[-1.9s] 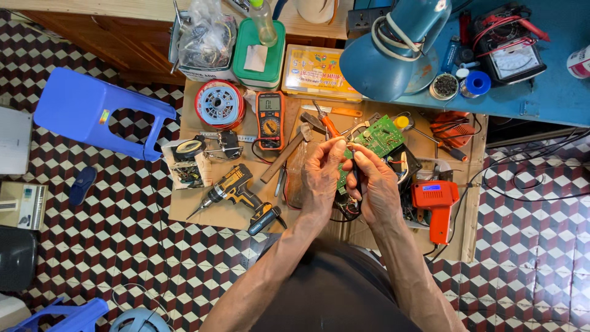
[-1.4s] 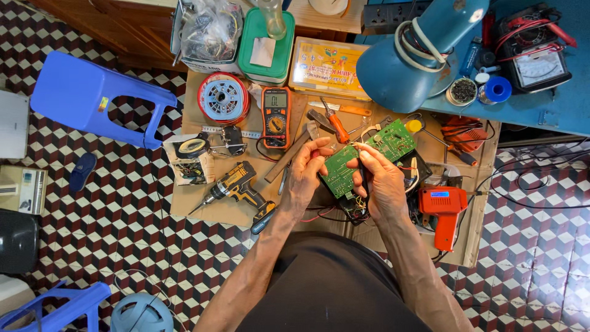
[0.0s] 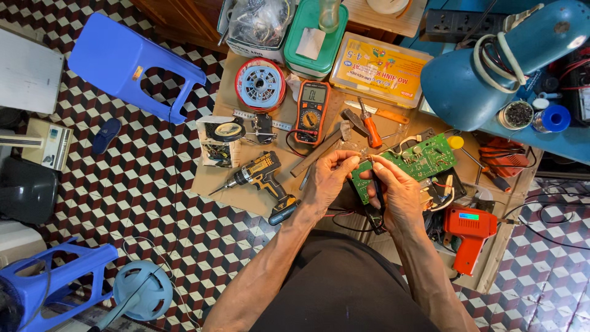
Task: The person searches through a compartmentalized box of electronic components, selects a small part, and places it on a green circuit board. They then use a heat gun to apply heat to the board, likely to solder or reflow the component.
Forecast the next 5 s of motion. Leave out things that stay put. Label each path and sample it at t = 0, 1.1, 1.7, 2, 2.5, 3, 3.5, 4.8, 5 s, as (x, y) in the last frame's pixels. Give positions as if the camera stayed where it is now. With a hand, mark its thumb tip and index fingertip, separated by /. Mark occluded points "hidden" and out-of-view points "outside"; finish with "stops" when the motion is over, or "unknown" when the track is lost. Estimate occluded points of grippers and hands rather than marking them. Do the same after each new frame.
black multimeter test probe: (377, 186) (378, 192) (378, 192) (364, 186) hidden hidden hidden (345, 177) (348, 179)
red multimeter test probe: (372, 191) (372, 195) (371, 196) (358, 190) hidden hidden hidden (349, 182) (351, 184)
tiny electronic component: (363, 158) (364, 159) (364, 159) (350, 159) (285, 163) (286, 162) (291, 165) (328, 155) (329, 157)
left hand: (356, 159)/(358, 157) (357, 163)/(358, 160) (357, 165)/(358, 162) (342, 161)/(344, 158) (282, 164)/(285, 163) (283, 162)/(287, 164) (286, 166)/(290, 168) (324, 158)/(327, 157) (325, 159)/(327, 158)
right hand: (380, 166)/(372, 157) (380, 170)/(372, 159) (380, 171)/(372, 160) (364, 166)/(357, 157) (321, 120)/(328, 117) (320, 124)/(326, 118) (322, 124)/(322, 116) (343, 159)/(338, 154) (346, 163)/(340, 156)

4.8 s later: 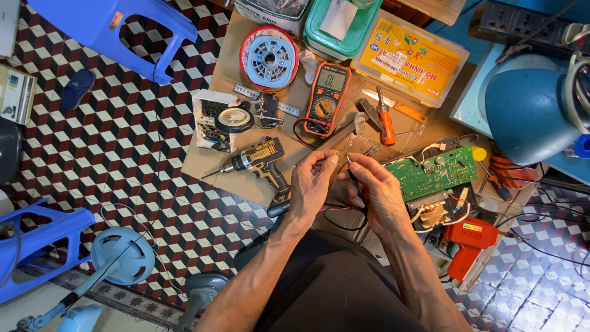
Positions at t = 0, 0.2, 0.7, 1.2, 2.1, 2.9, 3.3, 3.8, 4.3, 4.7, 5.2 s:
black multimeter test probe: (356, 184) (358, 187) (363, 199) (365, 204) (363, 200) (382, 208) (394, 195) (395, 197) (385, 222) (449, 246) (586, 224)
red multimeter test probe: (360, 190) (362, 192) (367, 205) (369, 211) (368, 209) (377, 208) (365, 196) (350, 180) (350, 202) (399, 237) (486, 181)
tiny electronic component: (337, 155) (339, 157) (350, 173) (353, 180) (350, 178) (365, 178) (377, 176) hidden hidden hidden hidden
left hand: (334, 158)/(335, 156) (335, 161)/(336, 158) (342, 177)/(343, 174) (346, 184)/(348, 180) (343, 182)/(345, 177) (359, 179)/(361, 175) (369, 177)/(373, 175) (375, 177)/(375, 171) (378, 202)/(377, 197) (425, 235)/(424, 229) (516, 180)/(506, 170)
right hand: (356, 165)/(350, 156) (360, 170)/(352, 159) (369, 187)/(358, 172) (371, 194)/(362, 176) (369, 192)/(360, 175) (387, 189)/(376, 177) (388, 181)/(384, 179) (393, 174)/(388, 182) (393, 199)/(382, 212) (442, 233)/(431, 244) (572, 204)/(555, 212)

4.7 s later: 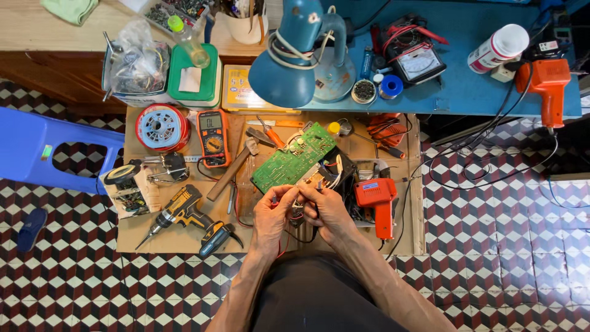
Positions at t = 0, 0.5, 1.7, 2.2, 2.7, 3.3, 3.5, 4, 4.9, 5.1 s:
black multimeter test probe: (316, 193) (396, 135) (357, 80) (347, 148) (261, 197) (241, 177) (255, 170) (260, 166) stops
red multimeter test probe: (276, 202) (321, 137) (321, 78) (284, 179) (240, 221) (204, 199) (210, 177) hidden hidden hidden
tiny electronic component: hidden hidden hidden hidden (248, 169) (238, 152) (251, 145) (257, 142) stops
left hand: (292, 191)/(294, 188) (336, 126)/(333, 124) (327, 76)/(326, 77) (288, 134)/(282, 132) (240, 173)/(236, 167) (204, 147)/(218, 150) (204, 148)/(221, 154) (224, 147)/(242, 147) (246, 144)/(253, 139) (245, 144)/(253, 140)
right hand: (305, 185)/(304, 197) (378, 125)/(375, 136) (348, 69)/(344, 73) (357, 131)/(337, 130) (260, 178)/(254, 168) (244, 161)/(245, 153) (256, 154)/(258, 145) (263, 149)/(263, 141) stops

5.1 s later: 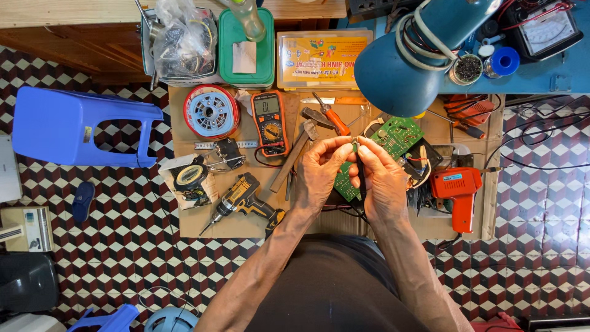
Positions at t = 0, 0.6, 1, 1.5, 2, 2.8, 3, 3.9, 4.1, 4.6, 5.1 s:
black multimeter test probe: (360, 172) (357, 173) (356, 172) (356, 174) (354, 178) (352, 178) stops
tiny electronic component: (355, 140) (352, 141) (350, 143) (351, 144) (347, 148) stops
left hand: (347, 149)/(350, 141) (346, 147)/(350, 140) (344, 149)/(349, 142) (344, 151)/(347, 146) (341, 153)/(344, 148) (340, 154)/(344, 150) (340, 154)/(343, 150) (338, 154)/(343, 151) stops
right hand: (365, 150)/(358, 138) (362, 153)/(356, 141) (361, 154)/(354, 141) (361, 156)/(355, 143) (358, 158)/(352, 145) (356, 159)/(351, 145) (356, 159)/(351, 146) stops

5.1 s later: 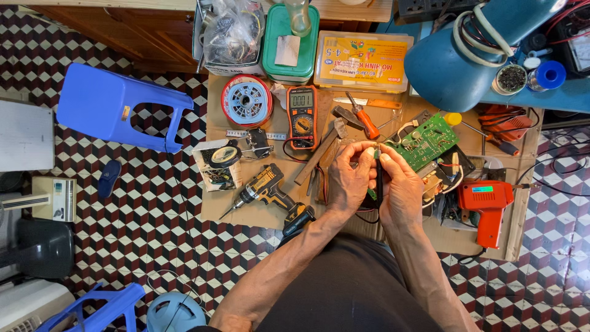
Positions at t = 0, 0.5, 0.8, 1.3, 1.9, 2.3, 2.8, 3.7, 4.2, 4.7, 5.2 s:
tiny electronic component: (378, 145) (378, 145) (378, 145) (378, 144) (378, 145) (379, 145) (378, 145) (378, 145) (369, 149) (362, 147) (394, 152)
left hand: (370, 150)/(373, 147) (371, 151)/(376, 147) (371, 151)/(376, 147) (370, 151)/(376, 147) (370, 150)/(376, 148) (370, 151)/(375, 148) (369, 151)/(374, 148) (372, 150)/(376, 147) (363, 151)/(367, 154) (353, 150)/(356, 152) (390, 157)/(389, 159)
right hand: (387, 157)/(381, 145) (387, 158)/(382, 145) (387, 159)/(384, 146) (387, 158)/(382, 145) (387, 158)/(383, 145) (387, 158)/(382, 145) (386, 159)/(381, 146) (388, 158)/(384, 144) (379, 166)/(371, 151) (353, 212)/(340, 212) (362, 230)/(364, 209)

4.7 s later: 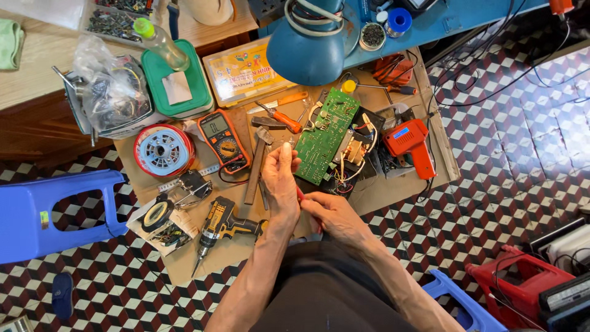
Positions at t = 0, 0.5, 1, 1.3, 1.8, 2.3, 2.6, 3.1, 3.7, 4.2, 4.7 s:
tiny electronic component: (290, 143) (319, 136) hidden hidden hidden hidden hidden hidden hidden hidden hidden
left hand: (284, 149)/(289, 150) (318, 142)/(319, 143) (330, 92)/(327, 97) (327, 56)/(320, 58) (325, 54)/(316, 53) (316, 69)/(304, 65) (326, 60)/(312, 53) (330, 52)/(327, 52) (342, 31)/(336, 34) (345, 19)/(342, 14) (360, 27)/(357, 25)
right hand: (306, 203)/(298, 209) (329, 215)/(324, 196) (395, 167)/(385, 158) (430, 142)/(419, 137) (440, 123)/(431, 121) (443, 128)/(433, 125) (449, 130)/(438, 127) (448, 129)/(438, 127) (444, 130)/(434, 128) stops

